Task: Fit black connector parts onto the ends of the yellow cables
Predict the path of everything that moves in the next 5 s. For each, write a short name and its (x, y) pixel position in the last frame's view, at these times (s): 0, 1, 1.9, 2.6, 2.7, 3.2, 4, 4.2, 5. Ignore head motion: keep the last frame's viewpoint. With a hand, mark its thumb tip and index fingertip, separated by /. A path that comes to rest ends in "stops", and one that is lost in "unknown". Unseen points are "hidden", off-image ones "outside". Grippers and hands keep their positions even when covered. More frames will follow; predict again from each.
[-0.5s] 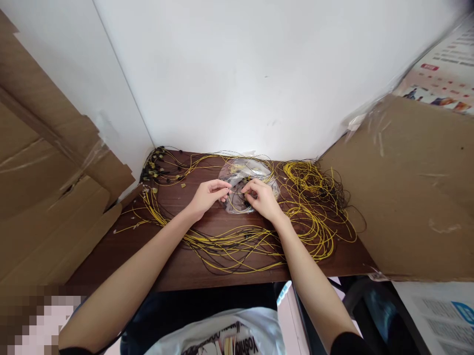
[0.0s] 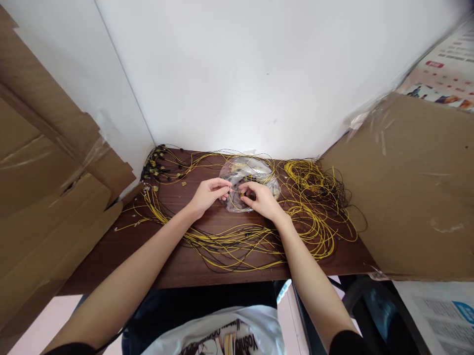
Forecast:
yellow cable: (231, 189) (231, 190) (234, 201) stops
right hand: (245, 197)/(239, 191) (246, 192)/(244, 190) (238, 192)/(233, 188) (237, 192)/(232, 188) (238, 192)/(232, 188) (240, 192)/(237, 188) (238, 193)/(235, 189) (238, 194)/(235, 190) (234, 194)/(234, 197)

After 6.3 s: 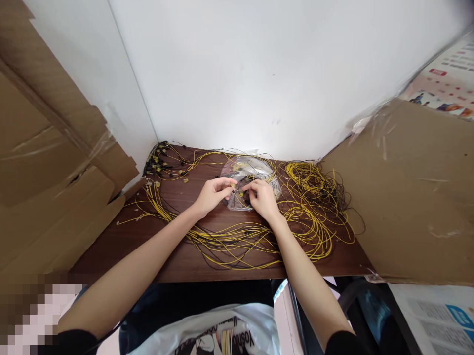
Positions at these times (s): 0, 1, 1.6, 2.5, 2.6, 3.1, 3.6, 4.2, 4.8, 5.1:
small black connector cap: hidden hidden hidden hidden hidden (252, 179) (245, 181) (238, 189) stops
right hand: (252, 191)/(242, 191) (252, 192)/(248, 195) (263, 183)/(256, 177) (256, 181)/(250, 178) (256, 182)/(250, 178) (256, 182)/(252, 180) (249, 184)/(246, 182) (240, 191)/(237, 191) stops

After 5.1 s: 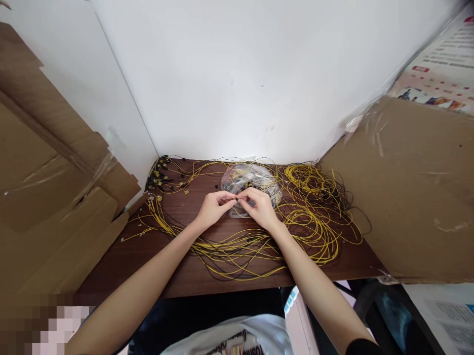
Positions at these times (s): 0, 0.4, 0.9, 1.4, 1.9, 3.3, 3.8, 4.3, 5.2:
yellow cable: (235, 207) (235, 207) (235, 207) (237, 203) (235, 196) (226, 159) (226, 161) (225, 162) hidden
small connector part: (235, 199) (235, 199) (235, 199) (237, 199) (227, 188) hidden hidden hidden hidden
small black connector cap: (237, 198) (237, 198) (237, 198) (238, 198) (227, 187) hidden hidden hidden hidden
left hand: (238, 202)/(239, 200) (237, 203)/(237, 201) (238, 203)/(237, 200) (239, 204)/(240, 195) (232, 193)/(230, 186) unknown
right hand: (240, 200)/(237, 201) (240, 200)/(236, 201) (240, 201)/(236, 201) (241, 200)/(240, 200) (240, 201)/(240, 209) (280, 143)/(281, 137) (277, 159)/(286, 154) (273, 164)/(276, 157) (212, 243)/(211, 246)

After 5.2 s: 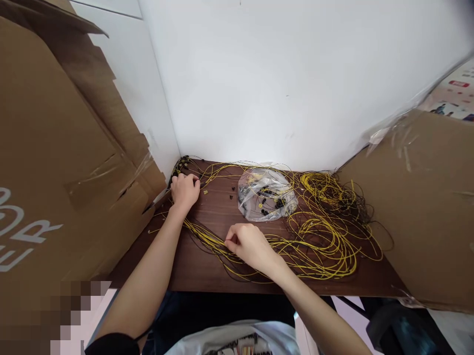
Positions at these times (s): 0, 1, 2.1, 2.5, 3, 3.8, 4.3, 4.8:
thin black cable: hidden hidden hidden hidden hidden hidden (241, 205) (263, 220)
left hand: (198, 181)/(196, 181) (200, 179)/(200, 175) (209, 186)/(211, 186) (194, 192)/(198, 183) (193, 191)/(196, 178) (199, 188)/(202, 176) (241, 205)/(242, 190) (257, 215)/(261, 221)
right hand: (230, 242)/(229, 245) (234, 238)/(234, 236) (216, 247)/(216, 248) (224, 245)/(222, 248) (225, 247)/(222, 249) (232, 231)/(228, 232) (233, 223)/(229, 215) (281, 200)/(270, 199)

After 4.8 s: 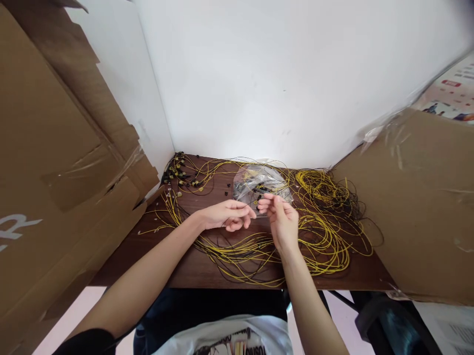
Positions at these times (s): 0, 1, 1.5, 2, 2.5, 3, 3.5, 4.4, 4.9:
thin black cable: (258, 217) (255, 220) (306, 225) (324, 224) (258, 234) (299, 225) (259, 228) (218, 229) (220, 231)
left hand: (252, 212)/(255, 218) (254, 225)/(255, 235) (253, 235)/(259, 243) (255, 231)/(258, 241) (256, 234)/(257, 242) (254, 231)/(255, 240) (255, 222)/(259, 229) (224, 177)/(229, 176) (220, 191)/(224, 195)
right hand: (276, 197)/(265, 196) (260, 218)/(255, 220) (376, 201)/(376, 193) (417, 201)/(423, 191) (261, 233)/(257, 239) (347, 202)/(348, 197) (314, 215)/(327, 201) (260, 195)/(255, 197) (268, 195)/(259, 191)

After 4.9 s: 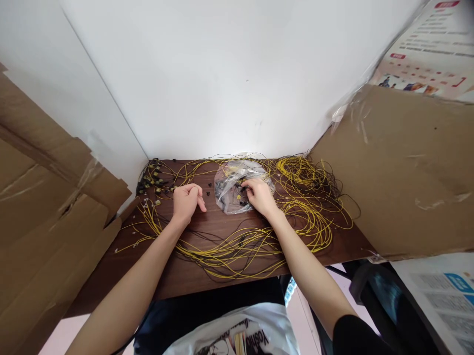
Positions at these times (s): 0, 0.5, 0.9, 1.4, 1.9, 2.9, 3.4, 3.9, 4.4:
black connector sleeve: hidden (239, 188) (225, 193) (225, 193) (222, 193) (221, 192) (221, 193) stops
left hand: (198, 194)/(203, 197) (198, 190)/(205, 190) (230, 199)/(233, 195) (226, 198)/(225, 192) (225, 198)/(222, 191) (222, 195)/(221, 190) (233, 211)/(239, 207) (229, 204)/(233, 195) (226, 200)/(224, 195)
right hand: (250, 189)/(240, 187) (242, 190)/(238, 190) (229, 195)/(225, 193) (235, 202)/(239, 188) (236, 193)/(234, 192) (226, 195)/(223, 195) (226, 198)/(227, 200) (234, 188)/(233, 189) (228, 196)/(227, 200)

